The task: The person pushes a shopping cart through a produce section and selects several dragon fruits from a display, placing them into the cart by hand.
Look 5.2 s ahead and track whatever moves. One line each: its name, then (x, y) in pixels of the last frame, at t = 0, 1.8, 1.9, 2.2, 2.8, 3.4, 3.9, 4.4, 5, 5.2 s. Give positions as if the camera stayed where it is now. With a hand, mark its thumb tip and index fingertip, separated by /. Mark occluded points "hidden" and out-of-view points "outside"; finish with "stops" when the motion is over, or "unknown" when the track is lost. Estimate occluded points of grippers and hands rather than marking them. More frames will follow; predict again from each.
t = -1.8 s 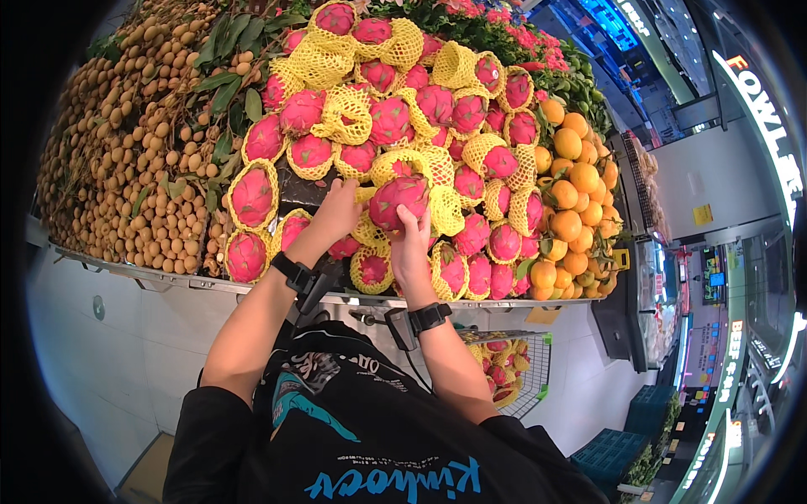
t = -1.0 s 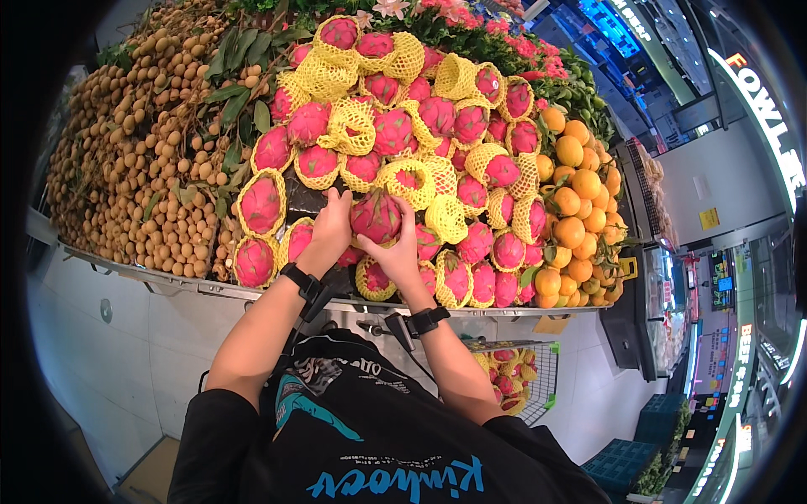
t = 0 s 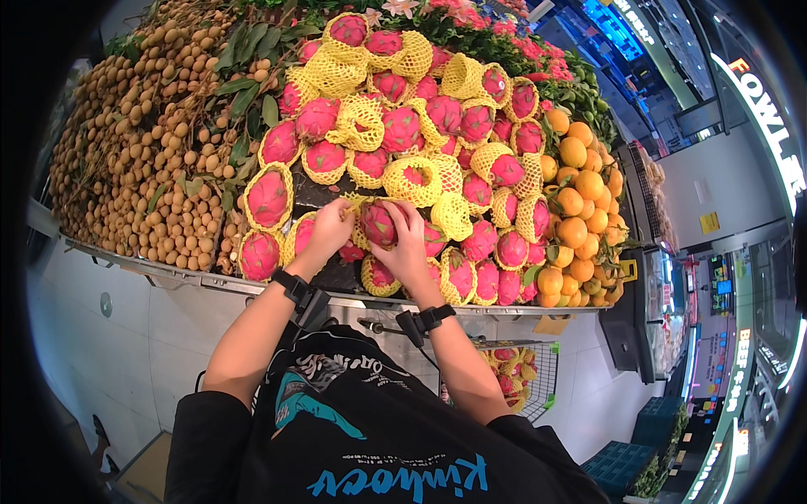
pink dragon fruit: (380, 223) (295, 212) (296, 214) (314, 231) (398, 309) (404, 293) (410, 299) (420, 319) (366, 226) (357, 228)
yellow foam net sleeve: (358, 220) (304, 181) (303, 182) (298, 215) (394, 302) (404, 288) (409, 293) (421, 314) (370, 210) (359, 211)
pink dragon fruit: (351, 251) (351, 251) (351, 251) (351, 251) (351, 251) (351, 251) (384, 217) (395, 205) (342, 154) (317, 150)
yellow foam net sleeve: hidden (371, 195) (371, 195) (371, 195) (371, 195) (371, 195) (384, 191) (385, 174) (331, 173) (317, 175)
left hand: (353, 219)/(352, 210) (280, 189)/(300, 191) (281, 194)/(301, 194) (288, 214)/(305, 217) (307, 248)/(344, 210) (320, 252)/(344, 220) (353, 221)/(401, 213) (369, 210)/(405, 188) (338, 176)/(334, 128) (318, 175)/(310, 128)
right hand: (375, 250)/(385, 208) (294, 232)/(344, 209) (288, 232)/(343, 206) (279, 242)/(332, 208) (398, 304)/(416, 300) (407, 289)/(422, 286) (413, 295)/(430, 291) (426, 318)/(440, 314) (348, 240)/(388, 217) (342, 238)/(378, 218)

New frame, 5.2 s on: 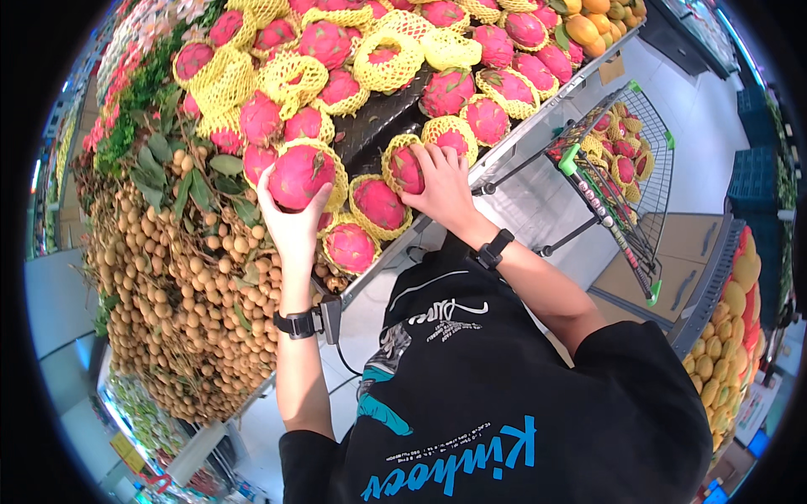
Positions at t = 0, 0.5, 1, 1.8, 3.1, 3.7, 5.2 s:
pink dragon fruit: (407, 169) (398, 190) (389, 214) (369, 268) stops
yellow foam net sleeve: (393, 159) (383, 184) (377, 213) (365, 275) stops
pink dragon fruit: (300, 176) (307, 183) (304, 201) (318, 211) (413, 154) (371, 146) (387, 145)
yellow foam net sleeve: (329, 170) (335, 175) (341, 194) (362, 168) (380, 192) (382, 210) (365, 198)
left hand: (328, 183)/(275, 164) (315, 199)/(271, 186) (266, 226)/(279, 204) (268, 249)/(284, 220) (343, 201)/(327, 207) (333, 243)/(317, 215) (323, 243)/(317, 222)
right hand: (406, 192)/(414, 146) (416, 214)/(405, 161) (338, 228)/(333, 179) (348, 211)/(338, 164) (394, 178)/(370, 171) (350, 158)/(324, 168) (342, 228)/(353, 145)

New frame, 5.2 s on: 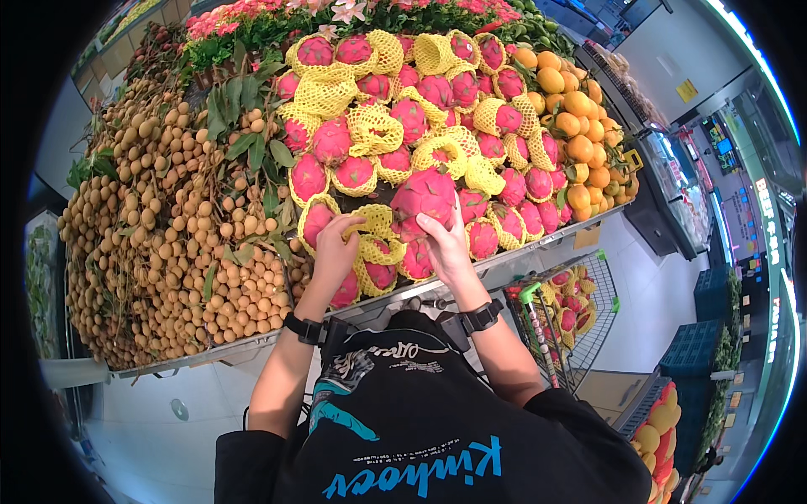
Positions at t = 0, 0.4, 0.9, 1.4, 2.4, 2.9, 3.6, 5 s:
pink dragon fruit: (424, 202) (392, 228) (381, 243) (381, 229) (342, 213) (349, 220) (408, 239) (371, 196)
yellow foam net sleeve: (377, 233) (367, 243) (355, 240) (361, 225) (361, 188) (361, 193) (397, 235) (383, 176)
left hand: (354, 236)/(359, 219) (363, 253)/(366, 223) (345, 248)/(357, 212) (358, 230)/(370, 201) (334, 194)/(350, 191) (353, 207)/(351, 192) (372, 233)/(366, 213) (399, 236)/(398, 225)
right hand: (414, 219)/(439, 179) (383, 250)/(399, 202) (380, 267)/(378, 220) (387, 253)/(385, 204) (386, 219)/(392, 212) (392, 234)/(396, 223) (420, 232)/(410, 223) (497, 232)/(500, 222)

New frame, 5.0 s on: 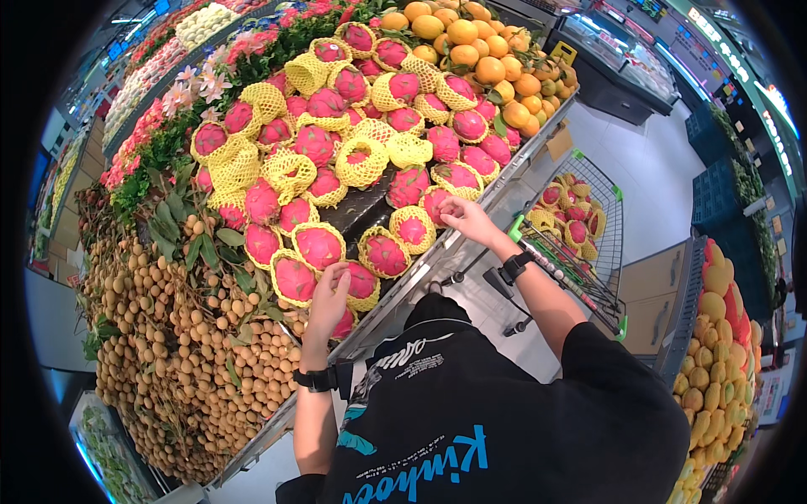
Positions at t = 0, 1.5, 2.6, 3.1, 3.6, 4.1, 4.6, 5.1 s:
dragon fruit with green scales: (357, 157) (378, 152) (346, 197) (449, 148) (500, 153) (495, 157) (479, 147) (461, 160)
yellow foam net sleeve: (361, 163) (495, 110) (389, 166) (406, 150) (401, 162) (400, 171) (401, 184) (389, 202)
left hand: (348, 275)/(345, 265) (394, 158)/(364, 134) (316, 200)/(340, 175) (405, 183)/(387, 167) (397, 163)/(381, 140) (381, 179)/(378, 152) (383, 180)/(394, 144) (369, 194)/(366, 166)
right hand: (438, 217)/(437, 206) (524, 101)/(505, 96) (408, 154)/(409, 149) (471, 127)/(435, 142) (516, 132)/(482, 138) (510, 136)/(476, 150) (497, 128)/(463, 137) (485, 148)/(456, 146)

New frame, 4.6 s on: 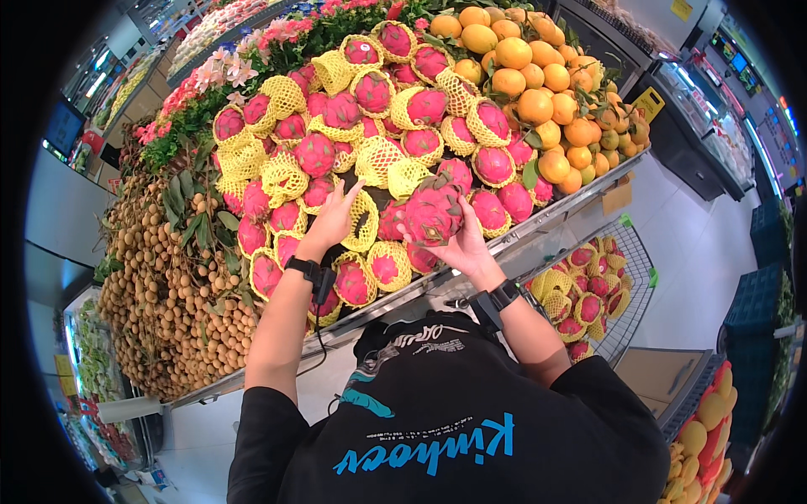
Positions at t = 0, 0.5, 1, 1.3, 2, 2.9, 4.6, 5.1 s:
dragon fruit with green scales: (432, 212) (409, 221) (340, 208) (331, 229) (351, 229) (343, 251) (332, 233) (335, 236)
yellow foam net sleeve: (361, 220) (346, 235) (339, 248) (321, 250) (345, 260) (323, 255) (348, 234) (333, 217)
left hand: (345, 212)/(361, 179) (327, 222)/(330, 195) (312, 226)/(317, 226) (308, 237)/(314, 234) (336, 246)/(335, 244) (304, 246)/(302, 241) (346, 245)/(327, 210) (341, 252)/(330, 231)
right hand: (459, 194)/(419, 195) (430, 219)/(408, 203) (322, 234)/(341, 189) (321, 257)/(323, 205) (346, 253)/(343, 208) (355, 269)/(327, 232) (401, 229)/(401, 215) (410, 240)/(386, 208)

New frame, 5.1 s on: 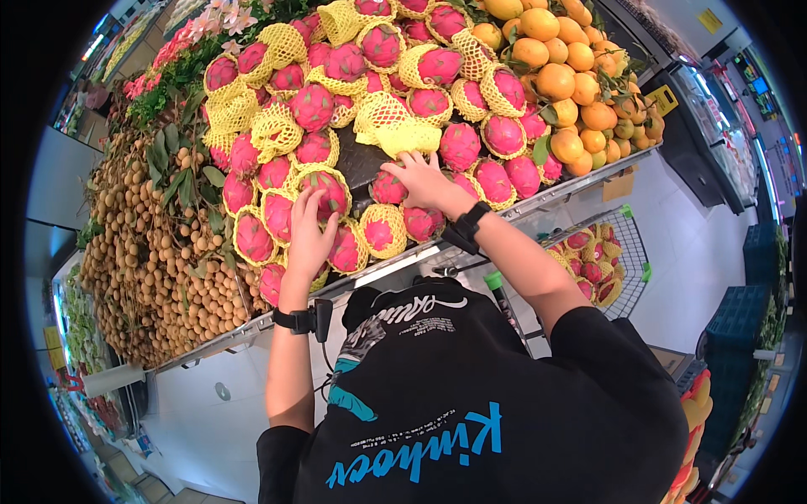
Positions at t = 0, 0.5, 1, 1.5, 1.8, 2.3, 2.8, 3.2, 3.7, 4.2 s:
pink dragon fruit: (391, 186) (391, 167) (474, 177) (581, 216) (599, 237) (604, 251) (578, 236) (555, 239) (508, 218) (270, 209)
yellow foam net sleeve: (409, 137) (409, 137) (409, 137) (409, 137) (409, 137) (409, 137) (408, 151) (398, 126) (368, 178) (316, 215)
pink dragon fruit: (459, 146) (459, 146) (459, 146) (459, 146) (468, 131) (456, 130) (447, 144) stops
left hand: (332, 215)/(320, 190) (325, 229)/(313, 212) (331, 219)/(328, 205) (442, 175)/(444, 154) (488, 161)/(491, 118) (482, 149)/(477, 104) (411, 161)/(407, 138) (350, 114)/(371, 97) (349, 172)/(353, 153) (243, 205)/(279, 192)
right hand: (409, 205)/(385, 167) (411, 166)/(400, 153) (497, 172)/(465, 173) (590, 227)/(562, 214) (602, 250)/(577, 235) (606, 267)/(582, 249) (585, 249)/(559, 235) (572, 248)/(544, 237) (524, 221)/(500, 209) (299, 237)/(302, 170)

